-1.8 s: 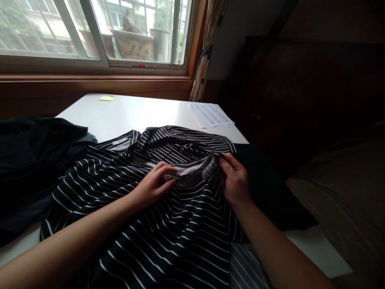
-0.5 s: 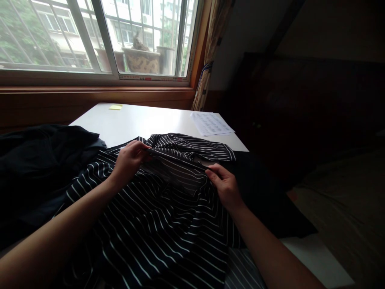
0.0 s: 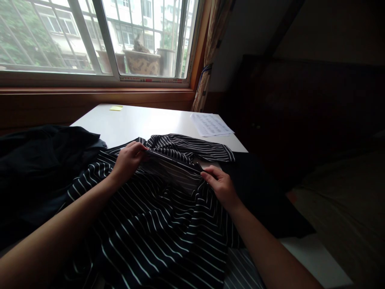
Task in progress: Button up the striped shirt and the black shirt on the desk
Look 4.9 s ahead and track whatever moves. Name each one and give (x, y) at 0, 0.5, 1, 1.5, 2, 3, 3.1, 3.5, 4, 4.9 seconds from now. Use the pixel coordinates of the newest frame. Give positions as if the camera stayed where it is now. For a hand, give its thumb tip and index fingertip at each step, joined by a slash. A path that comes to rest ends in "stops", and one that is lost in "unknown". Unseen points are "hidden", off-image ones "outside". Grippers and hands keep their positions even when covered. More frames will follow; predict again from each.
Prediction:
black-and-white striped shirt: (165, 210) (166, 210) (165, 209) (164, 209) (163, 208) (161, 213) (161, 213) (159, 207) (156, 207) (155, 206)
left hand: (145, 152)/(147, 152) (141, 152)/(144, 151) (141, 162)/(147, 160) (136, 153)/(137, 152) (124, 150)/(123, 150) (170, 191)/(172, 184) (171, 193)/(174, 184) (149, 164)/(151, 166) (129, 162)/(133, 159) (179, 206)/(180, 207)
right hand: (202, 173)/(202, 174) (202, 172)/(201, 173) (212, 168)/(212, 168) (223, 167)/(223, 166) (208, 170)/(204, 174) (211, 183)/(205, 183) (215, 179)/(208, 178) (220, 176)/(213, 171) (195, 185)/(194, 186) (187, 191)/(188, 193)

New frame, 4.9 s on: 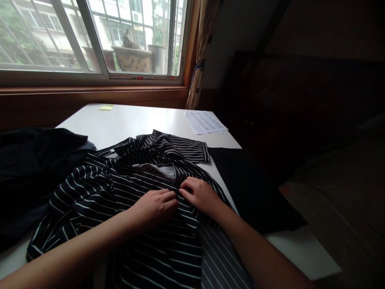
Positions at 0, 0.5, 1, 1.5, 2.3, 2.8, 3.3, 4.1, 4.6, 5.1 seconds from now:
black-and-white striped shirt: (147, 209) (148, 222) (148, 219) stops
left hand: (173, 207)/(173, 208) (174, 201)/(178, 195) (175, 195)/(174, 194) (174, 195)/(175, 194) (177, 199)/(173, 200) (175, 196)/(173, 194) (174, 194)/(171, 194) (171, 195)/(171, 196) (171, 195)/(173, 195) (172, 191)/(173, 191)
right hand: (181, 191)/(181, 193) (184, 186)/(184, 189) (181, 193)/(181, 194) (182, 192)/(181, 194) (180, 196)/(180, 198) (181, 194)/(182, 196) (181, 193)/(181, 195) (177, 201)/(176, 202) (179, 197)/(180, 200) (200, 170)/(201, 174)

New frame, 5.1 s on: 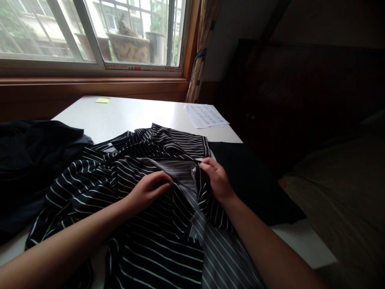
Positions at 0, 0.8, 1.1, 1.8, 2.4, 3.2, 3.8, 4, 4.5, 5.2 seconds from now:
black-and-white striped shirt: (148, 212) (148, 211) (148, 211) (148, 207) (156, 203) (154, 197) (148, 205) (141, 215) (144, 217) (151, 201)
left hand: (172, 185)/(173, 185) (172, 190)/(176, 189) (171, 188)/(174, 186) (168, 181)/(169, 181) (136, 158)/(140, 152) unknown
right hand: (201, 164)/(202, 169) (198, 166)/(198, 170) (176, 201)/(185, 195) (188, 202)/(194, 202) (201, 167)/(202, 171) (201, 167)/(203, 171) (186, 180)/(189, 182) (166, 217)/(170, 217) (183, 208)/(180, 215) (199, 163)/(199, 160)

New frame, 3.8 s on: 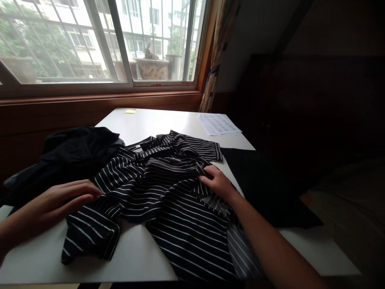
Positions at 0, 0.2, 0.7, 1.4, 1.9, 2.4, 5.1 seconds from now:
black-and-white striped shirt: (168, 195) (165, 200) (168, 202) (175, 190) (172, 191) (166, 196) hidden
right hand: (201, 177)/(203, 180) (184, 204)/(187, 205) (198, 197)/(196, 204) (212, 164)/(212, 162) (206, 167)/(200, 168) (209, 174)/(206, 173) (206, 172)/(204, 164)

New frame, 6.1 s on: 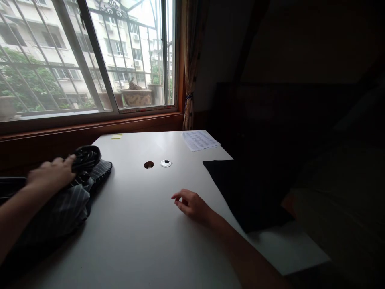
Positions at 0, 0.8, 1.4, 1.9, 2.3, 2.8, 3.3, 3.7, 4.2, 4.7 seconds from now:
black-and-white striped shirt: (63, 197) (51, 196) stops
black collared shirt: (245, 196) (246, 196) (230, 195) (163, 222) (153, 211) (150, 197) (180, 197) (169, 203) (178, 200) (190, 217)
left hand: (82, 162)/(69, 155) (139, 195)/(143, 182) (146, 200)/(150, 198) (149, 203)/(153, 190) (149, 204)/(153, 196) (105, 180)/(109, 169) (131, 190)/(130, 178) (167, 240)/(168, 214) (129, 191)/(133, 187) (125, 192)/(132, 186)
right hand: (178, 204)/(172, 201) (214, 184)/(218, 173) (206, 185)/(205, 183) (155, 193)/(154, 196) (162, 176)/(164, 183) (205, 159)/(207, 164) (209, 174)/(215, 181) (191, 193)/(192, 200) (228, 178)/(229, 180) unknown

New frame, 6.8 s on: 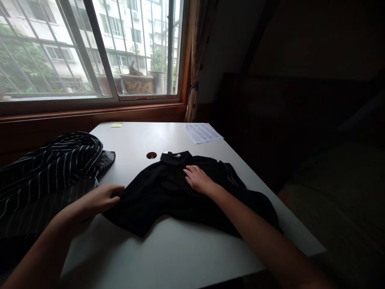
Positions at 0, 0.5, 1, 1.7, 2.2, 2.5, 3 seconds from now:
black collared shirt: (186, 197) (182, 224) (180, 225) (181, 225) (182, 227) (182, 224) (182, 223)
left hand: (119, 198)/(119, 200) (151, 196)/(152, 192) (150, 196)/(150, 190) (154, 198)/(155, 198) (153, 196)/(155, 196) (155, 196)/(155, 199) (155, 196)/(154, 202)
right hand: (186, 178)/(184, 170) (173, 211)/(161, 211) (154, 206)/(157, 200) (161, 195)/(159, 197) (159, 200)/(158, 198) (160, 196)/(158, 198) (161, 194)/(161, 200)

